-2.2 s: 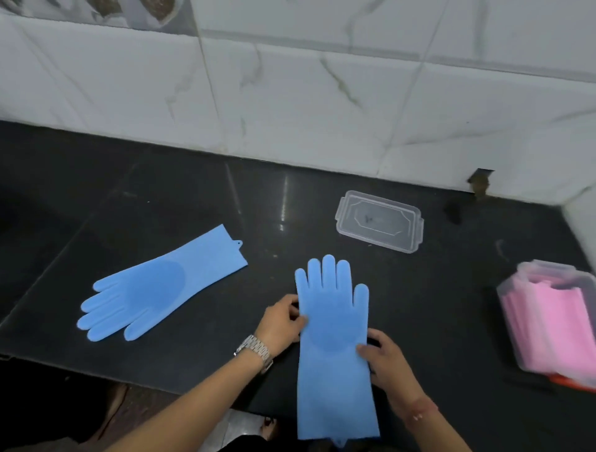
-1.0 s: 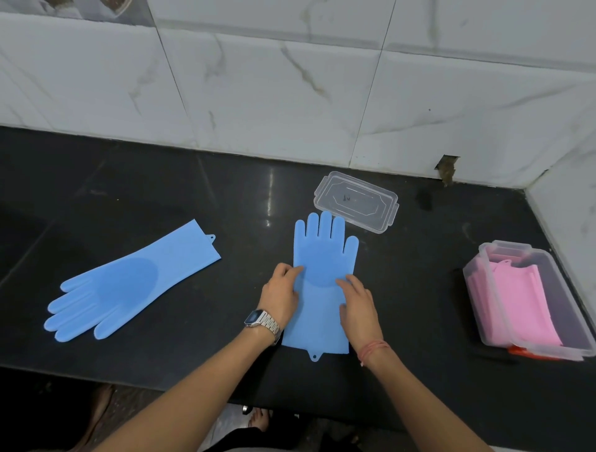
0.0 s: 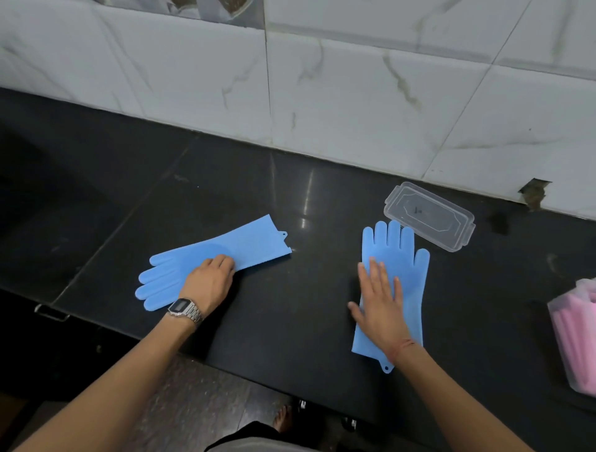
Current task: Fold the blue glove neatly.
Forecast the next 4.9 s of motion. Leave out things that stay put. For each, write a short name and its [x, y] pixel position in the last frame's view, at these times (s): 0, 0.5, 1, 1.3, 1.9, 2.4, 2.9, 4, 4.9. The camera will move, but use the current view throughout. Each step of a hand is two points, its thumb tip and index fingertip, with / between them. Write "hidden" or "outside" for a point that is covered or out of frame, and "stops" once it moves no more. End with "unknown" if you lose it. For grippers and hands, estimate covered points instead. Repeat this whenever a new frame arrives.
blue silicone glove: [212, 258] [275, 320] [299, 341] [362, 306] [423, 330] [426, 339] [414, 320] [406, 294] [406, 298]
left hand: [233, 269]/[228, 271] [270, 351]/[275, 341] [233, 324]/[258, 300] [288, 289]/[304, 288] [410, 322]/[399, 299] [403, 313]/[398, 297] [395, 297]/[392, 281] [386, 272]/[373, 260] [379, 276]/[367, 274]
right hand: [351, 298]/[363, 262] [293, 332]/[272, 314] [300, 330]/[292, 323] [375, 276]/[351, 292] [434, 329]/[426, 300] [437, 324]/[428, 294] [421, 306]/[413, 286] [416, 279]/[429, 251] [427, 295]/[438, 266]

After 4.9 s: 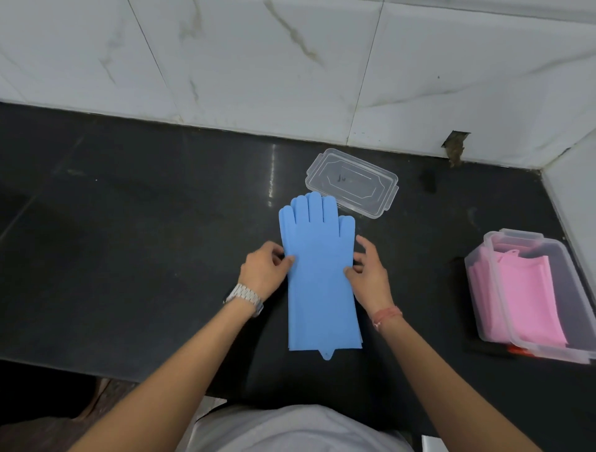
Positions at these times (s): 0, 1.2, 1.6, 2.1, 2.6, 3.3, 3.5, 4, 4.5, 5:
blue silicone glove: [284, 228] [284, 228] [317, 272] [320, 269] [322, 279] [315, 286] [318, 272] [309, 264] [316, 262] [316, 263]
blue silicone glove: [320, 275] [318, 271] [319, 271] [322, 268] [322, 277] [317, 277] [318, 268] [309, 260] [316, 259] [316, 260]
left hand: [292, 255]/[282, 254] [281, 218]/[277, 224] [280, 258]/[299, 247] [301, 302]/[313, 283] [294, 287]/[296, 283] [298, 264]/[288, 273] [302, 255]/[284, 270] [297, 244]/[294, 223] [311, 253]/[309, 226] [312, 252]/[309, 225]
right hand: [344, 268]/[354, 237] [338, 293]/[354, 280] [334, 316]/[338, 313] [340, 297]/[345, 276] [339, 316]/[341, 282] [340, 284]/[339, 274] [340, 276]/[351, 267] [324, 258]/[320, 233] [318, 252]/[322, 227] [318, 252]/[323, 227]

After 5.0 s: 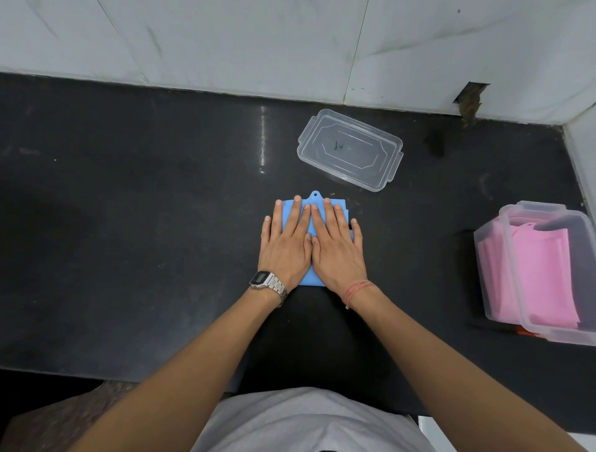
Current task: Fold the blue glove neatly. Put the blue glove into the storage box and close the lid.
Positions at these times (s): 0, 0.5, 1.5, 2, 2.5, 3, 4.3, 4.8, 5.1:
blue silicone glove: [313, 244] [313, 244] [359, 288] [484, 282] [575, 271] [564, 273] [548, 274] [545, 269] [534, 264]
blue silicone glove: [313, 242] [313, 244] [365, 292] [506, 289] outside [584, 277] [568, 279] [561, 271] [549, 265]
left hand: [307, 234]/[304, 204] [304, 231]/[305, 204] [355, 294]/[352, 272] [478, 287]/[476, 267] [556, 292]/[537, 257] [550, 278]/[559, 233] [537, 257]/[560, 225] [530, 265]/[532, 230] [516, 278]/[532, 239]
right hand: [315, 235]/[319, 205] [317, 235]/[317, 204] [377, 289]/[371, 276] [513, 281]/[507, 267] [587, 269]/[590, 257] [568, 272]/[571, 258] [552, 274]/[589, 233] [566, 291]/[579, 251] [546, 284]/[563, 245]

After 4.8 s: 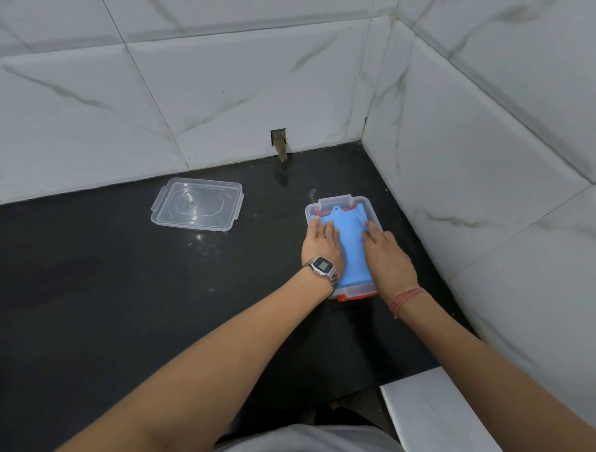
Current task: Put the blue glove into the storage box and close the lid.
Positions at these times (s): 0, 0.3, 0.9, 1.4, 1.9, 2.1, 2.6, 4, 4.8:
blue silicone glove: [351, 245] [348, 242] [343, 236] [354, 236] [359, 232] [359, 234] [360, 242] stops
clear plastic lid: [197, 204] [197, 204] [197, 204] [197, 204] [197, 204] [197, 204] [197, 204] [336, 222] [348, 243]
left hand: [339, 248]/[335, 221] [342, 261]/[342, 227] [353, 250]/[354, 223] [371, 241]/[358, 213] [369, 244]/[356, 216] [368, 245]/[357, 217] [338, 227]/[337, 215] [274, 172]/[283, 178] [311, 213]/[309, 223]
right hand: [370, 258]/[365, 226] [361, 257]/[359, 225] [372, 246]/[367, 218] [363, 252]/[375, 235] [365, 254]/[376, 233] [366, 253]/[376, 234] [374, 257]/[382, 232] [374, 240]/[386, 212] [391, 256]/[393, 234]

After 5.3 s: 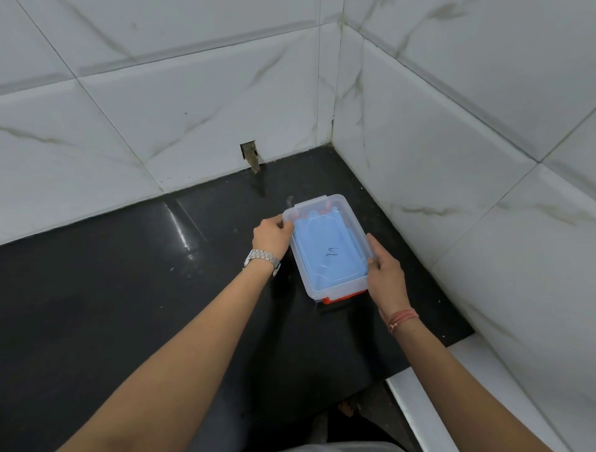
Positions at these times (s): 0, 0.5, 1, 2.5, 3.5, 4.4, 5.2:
clear plastic lid: [329, 246] [330, 246] [330, 245] [328, 250] [323, 250] [333, 237] [334, 235]
clear storage box with orange latches: [330, 252] [330, 251] [331, 253] [329, 253] [323, 254] [333, 242] [334, 240]
left hand: [289, 217]/[291, 220] [343, 230]/[337, 204] [367, 252]/[354, 217] [359, 261]/[367, 254] [280, 233]/[283, 246] [366, 273]/[365, 261] [362, 275]/[359, 268]
right hand: [368, 256]/[369, 234] [368, 258]/[377, 250] [372, 296]/[364, 294] [364, 286]/[354, 287] [372, 286]/[361, 281] [368, 289]/[365, 282] [367, 279]/[360, 274]

